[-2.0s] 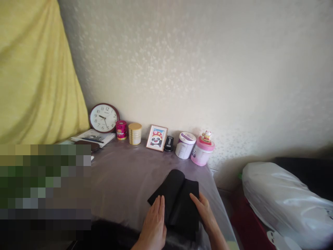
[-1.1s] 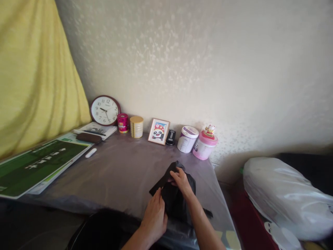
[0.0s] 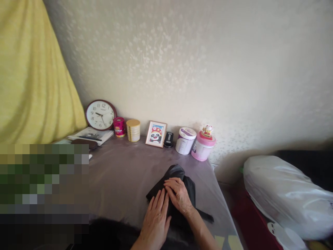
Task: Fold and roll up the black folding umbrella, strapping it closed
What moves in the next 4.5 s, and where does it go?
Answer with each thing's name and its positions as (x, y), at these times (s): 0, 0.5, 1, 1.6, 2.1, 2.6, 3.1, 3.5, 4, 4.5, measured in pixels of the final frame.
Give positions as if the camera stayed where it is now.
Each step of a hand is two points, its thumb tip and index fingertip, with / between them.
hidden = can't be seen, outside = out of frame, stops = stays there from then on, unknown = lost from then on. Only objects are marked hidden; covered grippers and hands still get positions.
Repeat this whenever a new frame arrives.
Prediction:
left hand: (165, 215)/(169, 194) (164, 214)/(169, 193) (164, 214)/(167, 193) (158, 224)/(165, 192) (158, 222)/(162, 191) (158, 224)/(163, 192) (159, 226)/(163, 193) (157, 221)/(158, 198) (163, 218)/(167, 194) (157, 229)/(164, 194)
right hand: (167, 187)/(163, 185) (174, 169)/(171, 166) (172, 172)/(167, 171) (196, 180)/(194, 182) (196, 184)/(195, 188) (191, 180)/(190, 187) (176, 169)/(175, 171) (167, 171)/(167, 169) (164, 181)/(160, 181) (167, 172)/(163, 173)

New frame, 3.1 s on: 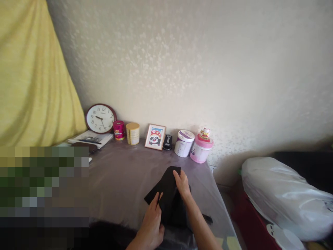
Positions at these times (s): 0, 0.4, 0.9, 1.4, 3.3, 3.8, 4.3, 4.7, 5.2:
left hand: (158, 229)/(162, 195) (156, 224)/(157, 201) (162, 220)/(166, 196) (156, 231)/(163, 196) (153, 221)/(154, 191) (155, 228)/(157, 196) (155, 230)/(157, 196) (156, 229)/(156, 203) (154, 230)/(152, 209)
right hand: (175, 171)/(174, 173) (166, 173)/(166, 171) (163, 183)/(159, 183) (166, 174)/(162, 176) (169, 195)/(166, 195) (194, 189)/(188, 188) (183, 186)/(183, 187) (166, 176)/(165, 173) (161, 179)/(161, 176)

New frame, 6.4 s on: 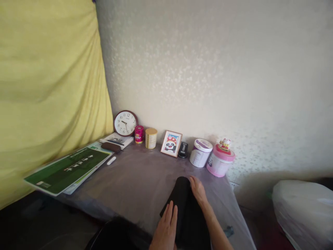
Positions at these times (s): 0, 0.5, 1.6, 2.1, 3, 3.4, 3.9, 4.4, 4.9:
left hand: (167, 247)/(176, 207) (168, 243)/(175, 207) (167, 245)/(172, 213) (169, 236)/(169, 213) (167, 239)/(176, 210) (167, 242)/(173, 208) (167, 235)/(171, 204) (167, 237)/(171, 205) (167, 242)/(172, 207)
right hand: (191, 179)/(188, 177) (207, 205)/(203, 206) (176, 189)/(178, 184) (173, 191)/(171, 194) (173, 191)/(169, 193) (183, 178)/(179, 176) (205, 197)/(202, 203) (202, 197)/(200, 203) (189, 181)/(187, 185)

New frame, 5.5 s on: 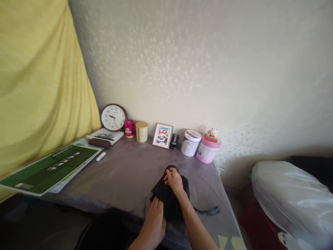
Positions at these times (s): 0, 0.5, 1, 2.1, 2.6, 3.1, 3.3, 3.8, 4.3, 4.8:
left hand: (160, 220)/(163, 197) (166, 217)/(170, 196) (160, 215)/(165, 194) (151, 204)/(155, 189) (156, 212)/(156, 192) (159, 221)/(160, 191) (160, 222)/(162, 193) (160, 223)/(163, 193) (161, 226)/(162, 199) (162, 217)/(163, 198)
right hand: (168, 170)/(167, 169) (164, 176)/(160, 180) (164, 182)/(160, 184) (192, 184)/(187, 184) unknown

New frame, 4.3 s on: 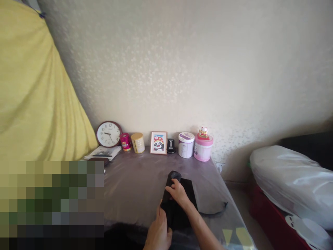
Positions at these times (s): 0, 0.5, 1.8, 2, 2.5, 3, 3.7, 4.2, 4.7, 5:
left hand: (166, 231)/(164, 204) (167, 222)/(165, 203) (163, 235)/(164, 201) (163, 234)/(164, 201) (162, 235)/(164, 201) (162, 235)/(164, 202) (163, 230)/(160, 201) (165, 218)/(164, 199) (165, 222)/(163, 202) (165, 223)/(163, 201)
right hand: (167, 187)/(169, 180) (165, 187)/(161, 190) (194, 180)/(194, 180) (193, 187)/(192, 189) (186, 190)/(185, 189) unknown

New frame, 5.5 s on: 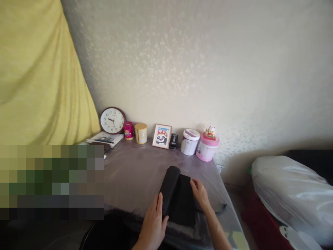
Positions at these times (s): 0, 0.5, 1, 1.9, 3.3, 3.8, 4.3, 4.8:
left hand: (163, 215)/(161, 194) (158, 222)/(160, 193) (159, 224)/(160, 195) (162, 216)/(165, 192) stops
right hand: (192, 181)/(191, 180) (181, 184)/(181, 182) (168, 180)/(170, 173) (164, 182)/(162, 186) (187, 185)/(185, 184) (175, 183)/(176, 177) (168, 181)/(167, 177) (168, 184)/(165, 180)

